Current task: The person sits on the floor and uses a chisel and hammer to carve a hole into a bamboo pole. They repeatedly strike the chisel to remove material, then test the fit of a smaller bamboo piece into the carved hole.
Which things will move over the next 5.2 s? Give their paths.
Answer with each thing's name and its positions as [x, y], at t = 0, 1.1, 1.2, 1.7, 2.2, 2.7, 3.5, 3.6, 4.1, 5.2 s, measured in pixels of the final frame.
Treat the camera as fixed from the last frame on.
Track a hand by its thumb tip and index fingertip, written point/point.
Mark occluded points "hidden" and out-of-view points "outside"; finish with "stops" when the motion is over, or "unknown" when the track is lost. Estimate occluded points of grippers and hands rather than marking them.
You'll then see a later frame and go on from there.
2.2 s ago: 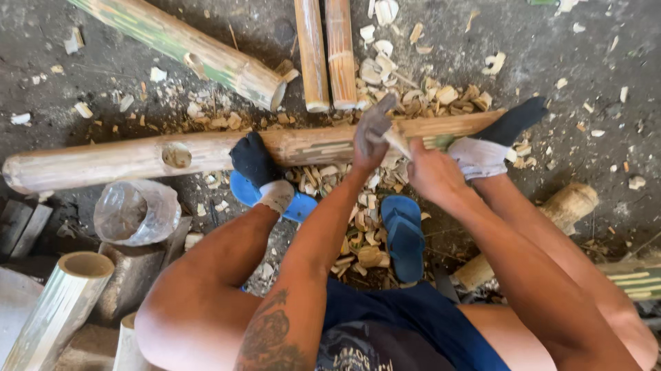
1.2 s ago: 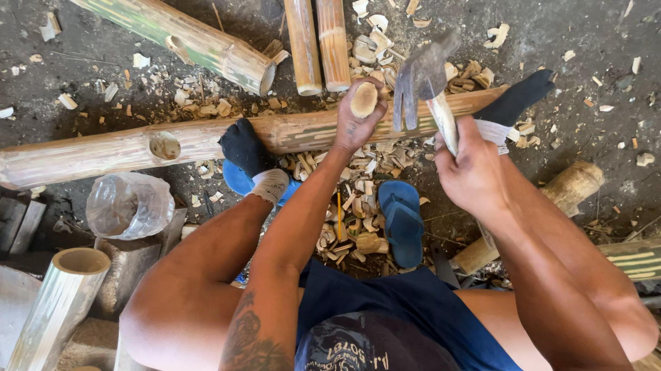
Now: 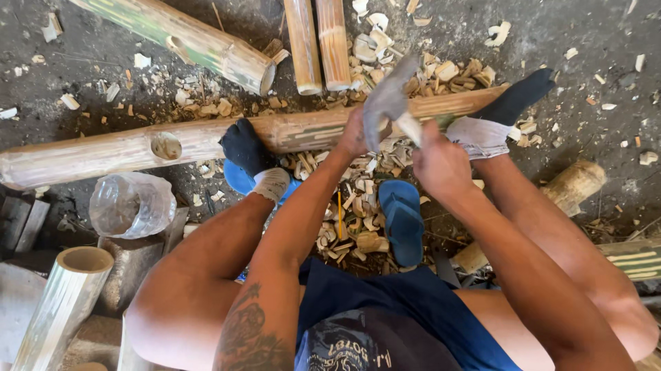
claw hammer with wooden handle: [405, 122] [430, 103] [422, 100] [404, 107] [469, 109] [429, 101] [393, 123] [401, 128] [415, 115] [368, 131]
chisel with wooden handle: [370, 126] [369, 100] [368, 102] [369, 116] [382, 113] [356, 124] [354, 122] [352, 116] [341, 92] [345, 138]
left hand: [389, 123]/[389, 104] [391, 108]/[390, 94] [394, 110]/[391, 91] [392, 116]/[391, 99] [402, 125]/[401, 102] [376, 131]/[375, 112] [377, 128]/[377, 114] [369, 112]/[367, 103] [361, 80]/[346, 70] [364, 117]/[357, 100]
right hand: [419, 148]/[430, 131] [434, 138]/[436, 126] [427, 138]/[433, 124] [423, 141]/[429, 126] [456, 134]/[465, 116] [417, 134]/[432, 113] [410, 154]/[417, 139] [415, 157]/[422, 141] [422, 147]/[423, 139] [396, 154]/[399, 134]

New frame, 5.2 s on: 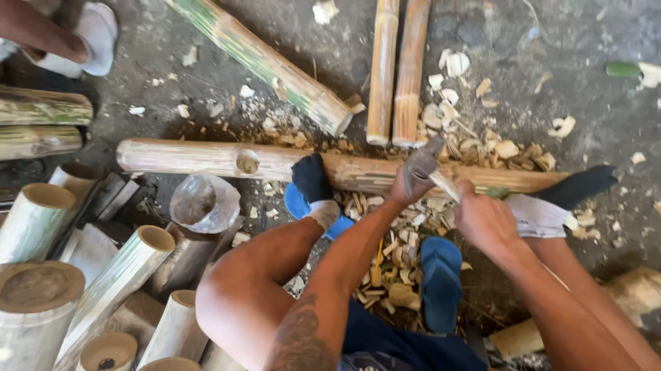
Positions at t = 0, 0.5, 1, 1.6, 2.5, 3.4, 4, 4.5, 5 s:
claw hammer with wooden handle: [438, 179] [460, 179] [480, 209] [519, 218] [518, 232] [489, 216] [504, 227] [499, 215] [486, 205]
chisel with wooden handle: [411, 180] [433, 181] [433, 194] [472, 184] [455, 195] [451, 194] [448, 204] [454, 186] [445, 183]
left hand: [434, 166]/[430, 150] [456, 180]/[454, 165] [448, 208]/[452, 191] [480, 200]/[483, 172] [459, 228]/[481, 195] [456, 220]/[468, 194] [445, 228]/[473, 205] [471, 210]/[479, 177] [460, 204]/[463, 177]
right hand: [461, 206]/[468, 188] [477, 205]/[489, 190] [481, 228]/[494, 213] [503, 226]/[513, 227] [515, 249]/[509, 246] [489, 228]/[488, 234] [502, 239]/[499, 248] [496, 234]/[497, 234] [481, 214]/[484, 215]

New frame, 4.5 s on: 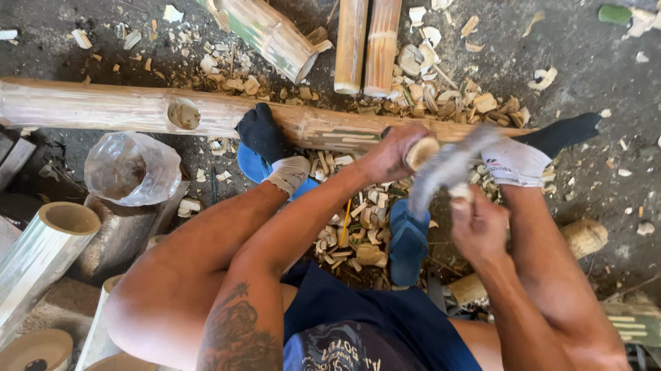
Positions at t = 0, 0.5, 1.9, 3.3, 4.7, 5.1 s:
claw hammer with wooden handle: [456, 183] [445, 174] [494, 186] [411, 242] [413, 204] [412, 200]
chisel with wooden handle: [412, 150] [403, 147] [418, 171] [395, 175] [392, 159] [398, 157]
left hand: [428, 176]/[438, 142] [416, 169]/[422, 140] [408, 178]/[438, 179] [390, 196]/[411, 179] [390, 182]/[413, 165] [396, 183]/[415, 175]
right hand: [452, 205]/[452, 202] [439, 185]/[441, 183] [489, 200]/[485, 207] [411, 251]/[435, 242] [410, 221]/[430, 219] [411, 213]/[431, 215]

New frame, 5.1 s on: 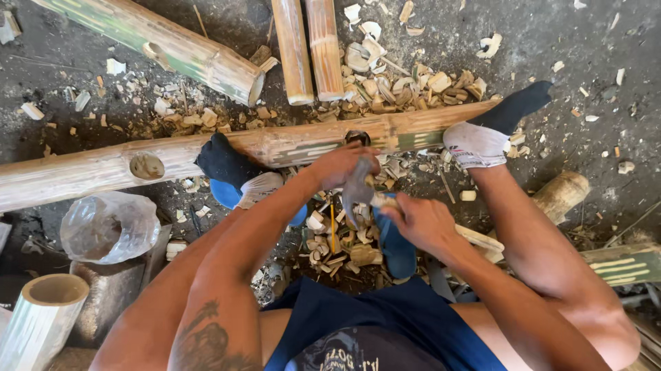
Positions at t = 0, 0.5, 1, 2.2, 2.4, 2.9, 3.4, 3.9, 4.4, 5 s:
claw hammer with wooden handle: [380, 200] [383, 230] [383, 239] [392, 236] [394, 192] [422, 206] [422, 217] [423, 208] [404, 178] [418, 210]
chisel with wooden handle: [359, 161] [366, 173] [367, 175] [358, 159] [358, 158] [377, 173] [382, 169] [382, 161] [370, 155] [358, 181]
left hand: [364, 186]/[379, 174] [364, 190]/[380, 179] [365, 185]/[384, 179] [358, 180]/[373, 154] [359, 183]/[377, 159] [386, 203]/[400, 192] [388, 190]/[411, 179] [388, 182]/[403, 155] [397, 190]/[405, 166] [363, 194]/[380, 187]
right hand: [382, 212]/[402, 210] [384, 241]/[406, 234] [384, 249]/[404, 238] [387, 232]/[401, 217] [393, 197]/[406, 194] [420, 217]/[434, 220] [417, 226]/[435, 229] [409, 222]/[419, 211] [408, 194]/[408, 195] [417, 222]/[430, 225]

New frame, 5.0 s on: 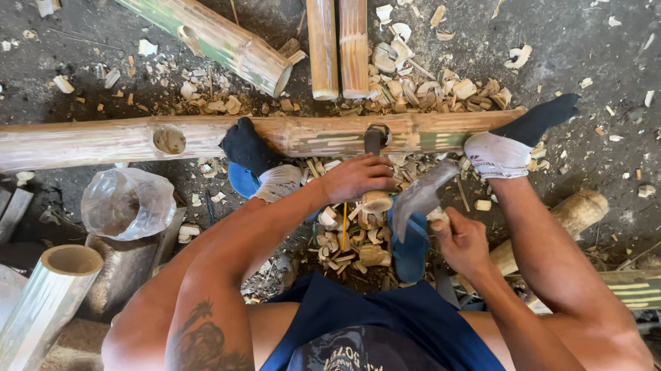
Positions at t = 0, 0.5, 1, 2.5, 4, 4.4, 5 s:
claw hammer with wooden handle: [434, 210] [415, 228] [391, 248] [418, 151] [441, 144] [457, 166] [382, 211]
chisel with wooden handle: [375, 176] [375, 173] [368, 167] [373, 129] [378, 155] [368, 167] [365, 154]
left hand: [379, 190]/[397, 183] [374, 176]/[392, 176] [372, 181]/[386, 165] [376, 147]/[387, 127] [374, 171]/[388, 149] [358, 174]/[384, 166] [359, 162]/[384, 150]
right hand: [432, 221]/[443, 226] [412, 239]/[429, 233] [380, 249]/[406, 232] [410, 156]/[422, 155] [445, 158]/[442, 169] [458, 181]/[458, 187] [384, 207]/[406, 203]

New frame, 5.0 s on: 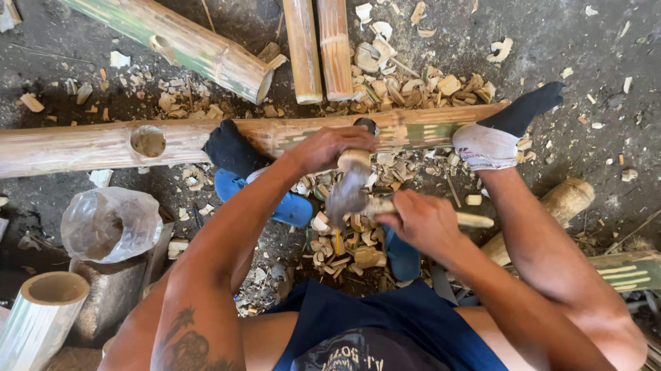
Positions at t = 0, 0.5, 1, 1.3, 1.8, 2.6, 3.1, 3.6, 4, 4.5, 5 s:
claw hammer with wooden handle: [378, 206] [389, 144] [410, 113] [434, 119] [397, 99] [414, 86] [434, 89] [411, 131] [389, 205] stops
chisel with wooden handle: [357, 150] [358, 121] [369, 147] [371, 137] [370, 127] [364, 105] [359, 93] [348, 105] [338, 161] [331, 187] [326, 180]
left hand: [352, 159]/[376, 145] [367, 139]/[380, 124] [365, 148]/[381, 135] [364, 151]/[379, 127] [364, 139]/[379, 116] [369, 122]/[378, 99] [367, 120]/[371, 99] [363, 112]/[362, 90] [359, 140]/[337, 124] [343, 157]/[333, 155] [331, 101]/[330, 98]
right hand: [380, 202]/[401, 197] [390, 163]/[412, 151] [414, 126]/[423, 135] [439, 134]/[444, 140] [404, 108]/[413, 126] [419, 101]/[420, 108] [442, 111]/[440, 109] [417, 143]/[420, 155] [390, 167]/[392, 162] [369, 131]/[367, 127] [371, 105]/[376, 103]

